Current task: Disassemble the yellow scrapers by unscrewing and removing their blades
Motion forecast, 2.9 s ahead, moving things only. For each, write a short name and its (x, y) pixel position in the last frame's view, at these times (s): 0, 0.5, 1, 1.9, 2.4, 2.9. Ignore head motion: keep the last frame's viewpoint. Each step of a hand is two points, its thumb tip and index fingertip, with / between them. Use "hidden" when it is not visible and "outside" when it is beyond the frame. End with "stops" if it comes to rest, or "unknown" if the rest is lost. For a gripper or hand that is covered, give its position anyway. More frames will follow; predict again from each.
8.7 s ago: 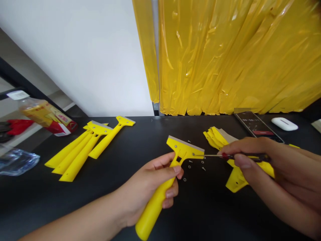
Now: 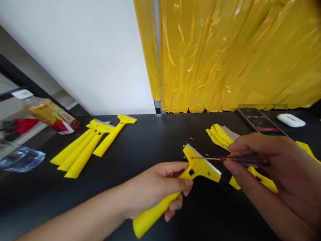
yellow scraper: (181, 182) (180, 183) (177, 159) (177, 165) (176, 163) (182, 170)
metal blade with yellow clamp plate: (204, 160) (204, 160) (197, 149) (199, 155) (212, 143) (228, 129)
left hand: (199, 186)/(194, 184) (199, 187)/(191, 188) (175, 167)/(188, 147) (177, 170)/(184, 151) (173, 170)/(182, 151) (192, 181)/(195, 149)

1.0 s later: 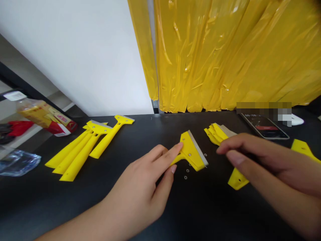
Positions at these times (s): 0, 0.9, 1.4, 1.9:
yellow scraper: (175, 160) (175, 167) (174, 164) (180, 172)
metal blade with yellow clamp plate: (195, 150) (197, 155) (210, 144) (226, 129)
left hand: (172, 168)/(186, 148) (175, 172)/(182, 152) (171, 171)/(180, 151) (189, 183)/(193, 150)
right hand: (225, 156)/(220, 152) (201, 162)/(215, 178) unknown

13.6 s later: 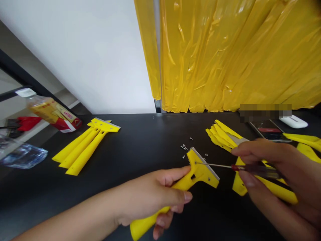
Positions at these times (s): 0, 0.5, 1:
yellow scraper: (182, 185) (182, 185) (180, 160)
left hand: (196, 199)/(194, 171) (194, 201)/(189, 168) (178, 169)/(187, 150)

